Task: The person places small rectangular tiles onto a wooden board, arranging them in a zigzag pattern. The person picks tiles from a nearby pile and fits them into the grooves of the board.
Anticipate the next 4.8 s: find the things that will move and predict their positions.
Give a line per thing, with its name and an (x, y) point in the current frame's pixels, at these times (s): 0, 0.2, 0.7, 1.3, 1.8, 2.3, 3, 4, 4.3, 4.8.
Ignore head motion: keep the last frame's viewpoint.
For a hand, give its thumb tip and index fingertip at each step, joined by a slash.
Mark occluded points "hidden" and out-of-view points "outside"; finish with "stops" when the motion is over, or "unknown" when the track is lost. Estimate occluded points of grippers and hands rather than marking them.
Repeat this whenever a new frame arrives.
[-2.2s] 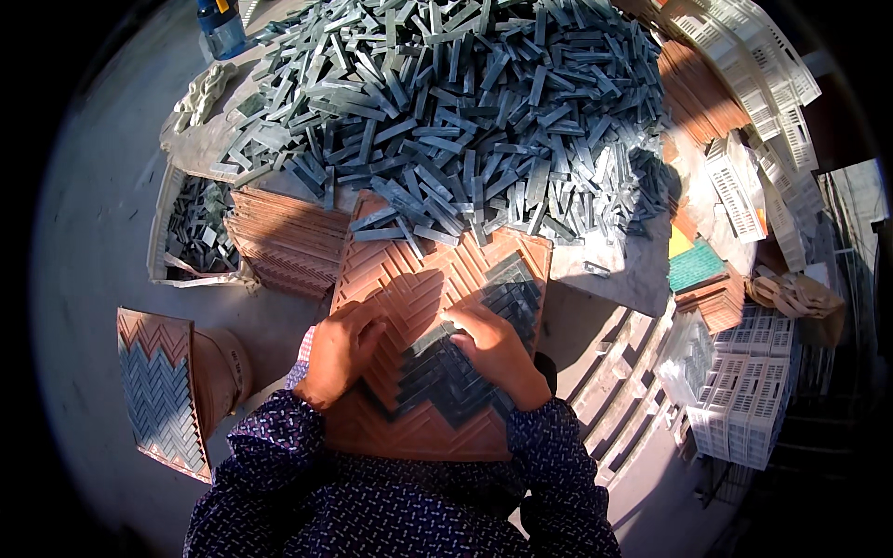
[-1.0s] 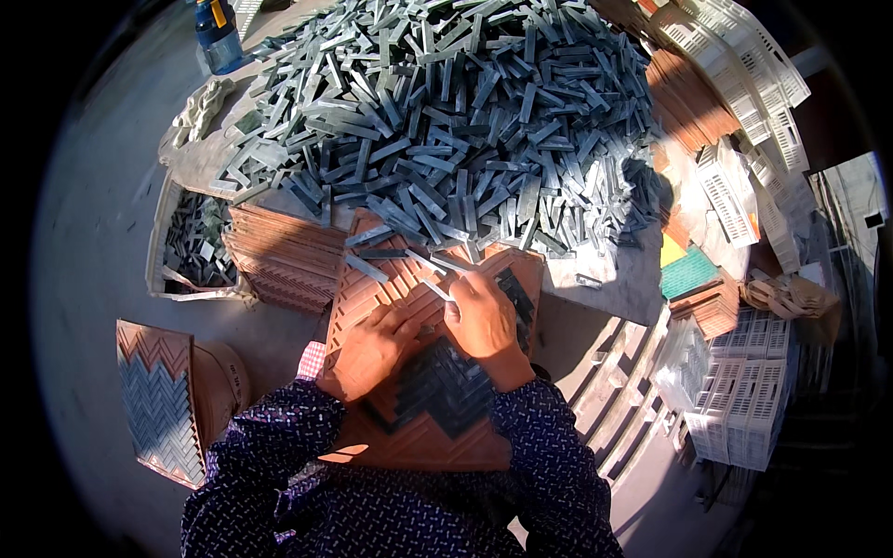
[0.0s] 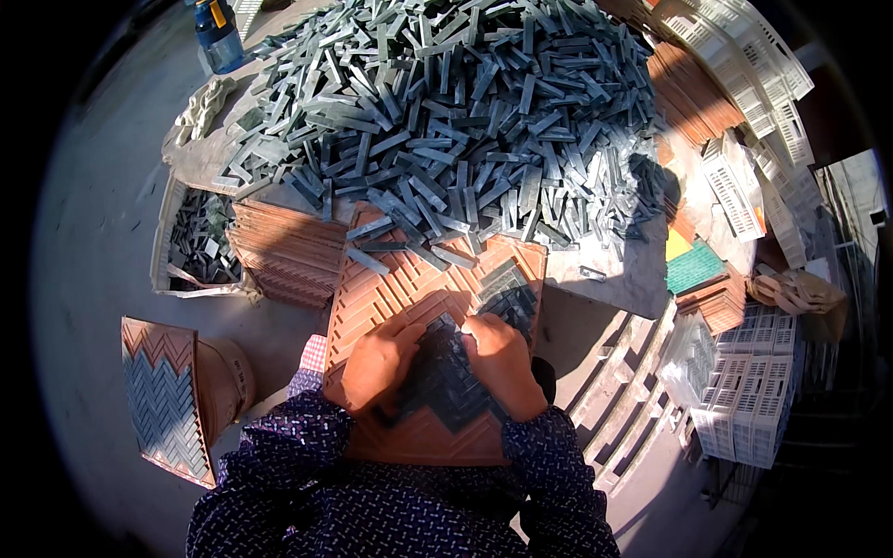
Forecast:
gray rectangular tile: (452, 257) (452, 257) (452, 251) (453, 299) (453, 308) (456, 302) hidden hidden hidden hidden
left hand: (413, 350)/(420, 330) (415, 346)/(422, 330) (410, 284)/(421, 270) (400, 312)/(407, 286) (413, 318)/(416, 294) (404, 336)/(407, 317) (411, 336)/(418, 319) (437, 330)/(454, 292) (439, 341)/(455, 295) (428, 282)/(443, 249)
right hand: (463, 338)/(466, 323) (454, 320)/(450, 306) (465, 265)/(460, 249) (458, 311)/(462, 290) (456, 306)/(456, 293) (449, 308)/(459, 295) (458, 311)/(452, 297) (470, 338)/(476, 330) (477, 335)/(482, 327) (469, 277)/(479, 265)

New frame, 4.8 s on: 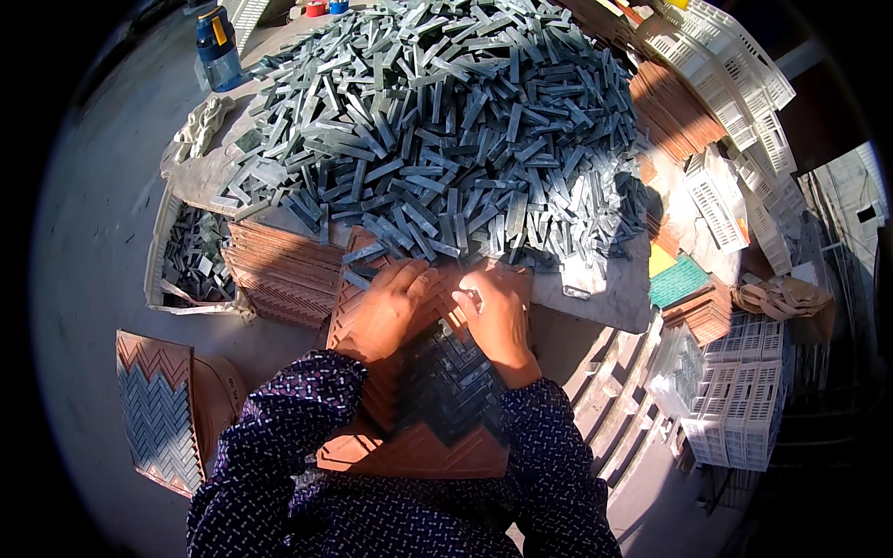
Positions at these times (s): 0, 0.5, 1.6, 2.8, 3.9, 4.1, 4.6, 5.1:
left hand: (417, 304)/(431, 271) (425, 261)/(431, 247) (413, 329)/(420, 310) (421, 266)/(429, 250) (409, 318)/(411, 308) (407, 320)/(414, 307) (404, 325)/(411, 313) (400, 317)/(407, 307)
right hand: (456, 298)/(465, 286) (455, 306)/(457, 302) (449, 312)/(444, 297) (455, 285)/(452, 276) (438, 299)/(440, 294) (439, 291)/(438, 284) (451, 299)/(448, 286) (453, 294)/(450, 281)

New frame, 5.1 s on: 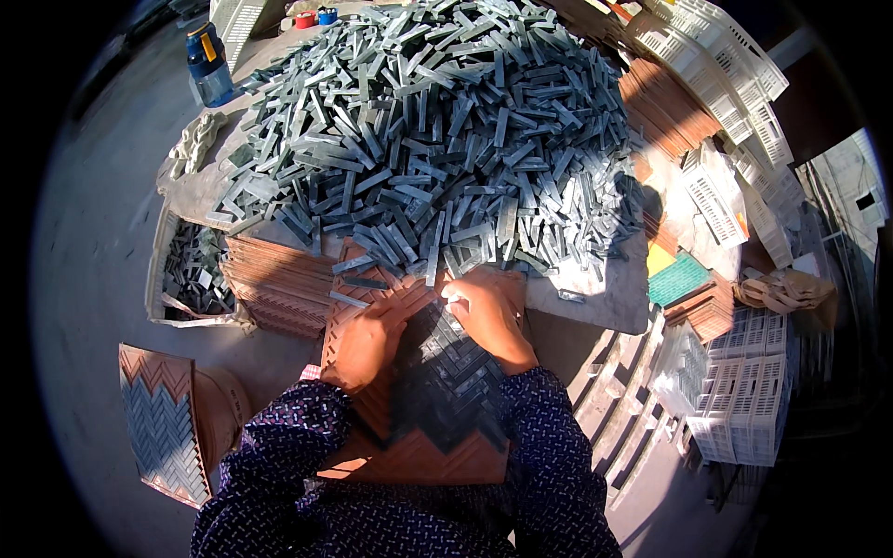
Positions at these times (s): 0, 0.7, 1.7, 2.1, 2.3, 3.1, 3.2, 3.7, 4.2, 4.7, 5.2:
light gray rectangular tile: (433, 265) (448, 285) hidden hidden hidden hidden hidden hidden hidden hidden hidden
small gray tile: hidden hidden (456, 264) (460, 271) (453, 282) (446, 289) hidden hidden hidden hidden hidden
small gray tile: hidden hidden hidden hidden hidden hidden hidden (459, 261) (436, 276) (428, 281) hidden
left hand: (399, 325)/(407, 315) (427, 304)/(426, 287) (414, 317)/(426, 286) (413, 318)/(422, 290) (413, 319)/(420, 295) (413, 319)/(419, 296) (413, 318)/(417, 298) (413, 317)/(417, 303) (372, 330)/(377, 316) (400, 322)/(405, 308) (357, 307)/(359, 293)
right hand: (452, 301)/(449, 289) (449, 286)/(450, 273) (458, 270)/(466, 258) (457, 276)/(467, 268) (452, 292)/(461, 277) (449, 294)/(447, 279) (450, 292)/(445, 277) (467, 267)/(476, 259) (455, 274)/(452, 264) (449, 277)/(441, 267) (427, 278)/(431, 269)

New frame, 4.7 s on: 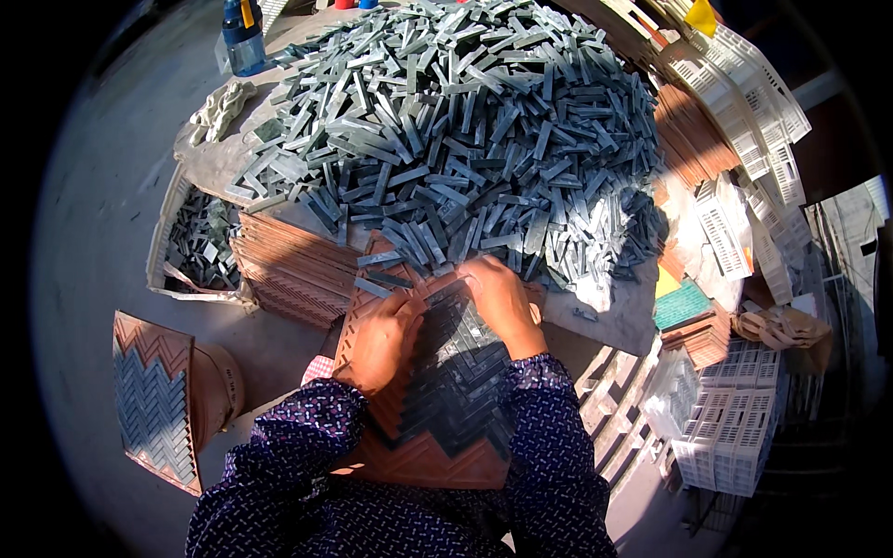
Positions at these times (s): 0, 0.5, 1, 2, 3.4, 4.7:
left hand: (416, 321)/(423, 308) (374, 302)/(378, 288) (372, 302)/(377, 288) (382, 320)/(403, 309) (341, 418)/(338, 401) (340, 421)/(351, 403)
right hand: (469, 282)/(462, 270) (448, 280)/(453, 272) (428, 282)/(437, 268) (405, 324)/(408, 300) (385, 424)/(390, 404) (379, 411)/(385, 390)

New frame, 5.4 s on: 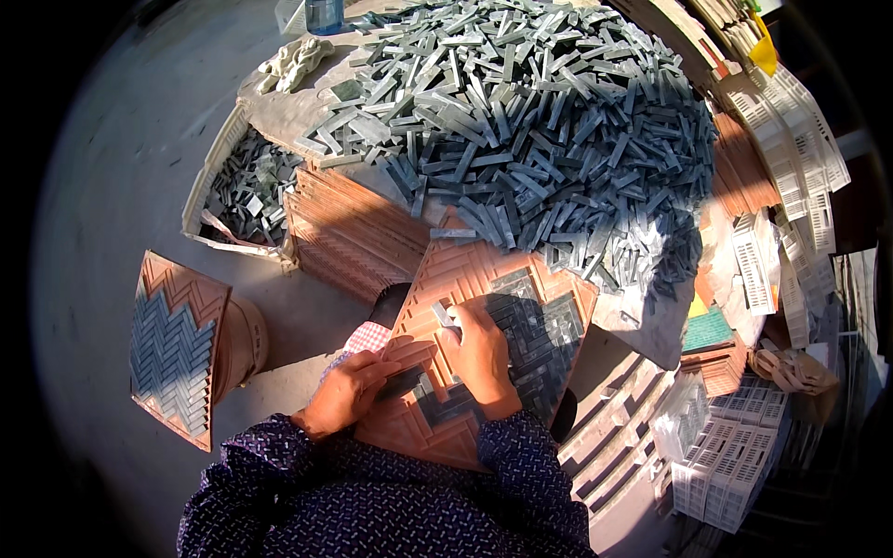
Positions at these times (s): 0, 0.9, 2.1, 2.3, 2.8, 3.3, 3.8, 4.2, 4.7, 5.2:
blue-gray rectangular tile: (452, 233) (452, 233) (452, 233) (452, 233) (452, 233) (459, 235) (447, 263) (446, 302) (426, 311) (426, 321)
gray rectangular tile: (444, 318) (436, 376) (434, 378) (437, 377) hidden hidden hidden hidden hidden hidden
handful of gray tiles: hidden hidden hidden hidden hidden hidden hidden hidden (524, 195) (523, 296)
left hand: (381, 384)/(395, 366) (375, 368)/(384, 357) (391, 382)/(399, 371) (394, 383)/(401, 371) (401, 383)/(408, 373) (435, 262)/(447, 244) (428, 267)/(437, 255) (424, 307)/(435, 289) (405, 320)/(412, 302) (406, 326)/(413, 310)
right hand: (447, 330)/(455, 313) (445, 370)/(437, 351) (434, 378)/(430, 357) (438, 377)/(437, 354) (432, 387)/(440, 373) (478, 280)/(492, 263) (468, 263)/(478, 228) (515, 193)/(557, 154) (524, 217)/(513, 198) (518, 327)/(516, 306)

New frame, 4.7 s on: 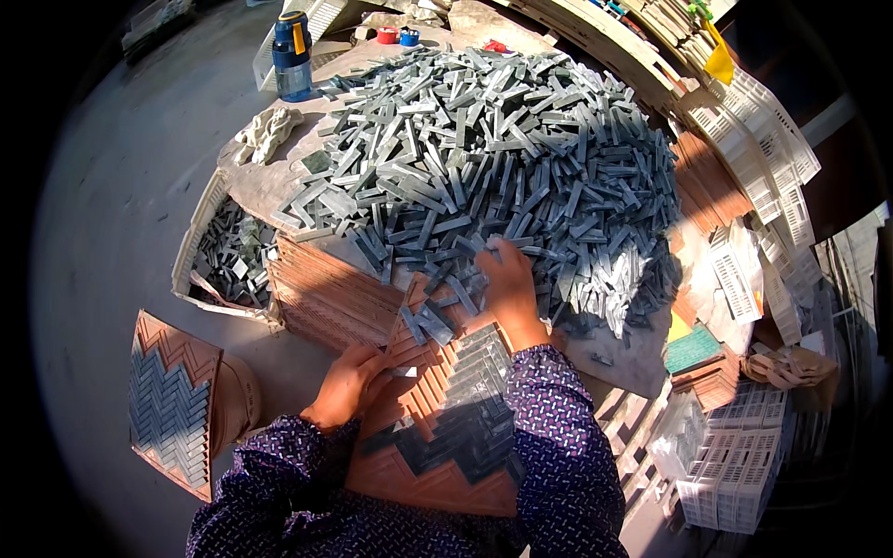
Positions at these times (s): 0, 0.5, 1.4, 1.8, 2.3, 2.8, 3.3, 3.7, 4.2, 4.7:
blue-gray rectangular tile: (403, 371) (404, 380) (393, 408) (390, 415) (394, 414) hidden hidden hidden hidden hidden
handful of gray tiles: (488, 254) (493, 350) (493, 373) (493, 373) (493, 373) (493, 373) (493, 373) (493, 373) (493, 373) hidden
blue-gray rectangular tile: (413, 325) (413, 325) (413, 325) (413, 325) (413, 325) (413, 325) (413, 325) (414, 322) (408, 396) hidden
left hand: (386, 379)/(391, 362) (387, 384)/(393, 369) (379, 419)/(380, 404) (377, 431)/(378, 414) (373, 431)/(381, 414) (371, 430)/(377, 416) (376, 431)/(377, 419) (377, 421)/(381, 415) (390, 396)/(397, 374) (375, 420)/(373, 404)
right hand: (491, 273)/(479, 257) (493, 378)/(488, 359) (442, 422)/(446, 407) (418, 415)/(428, 404) (416, 417)/(410, 401) (404, 410)/(406, 409) (419, 405)/(416, 397) (424, 355)/(430, 348) (419, 394)/(420, 387) (443, 359)/(443, 340)

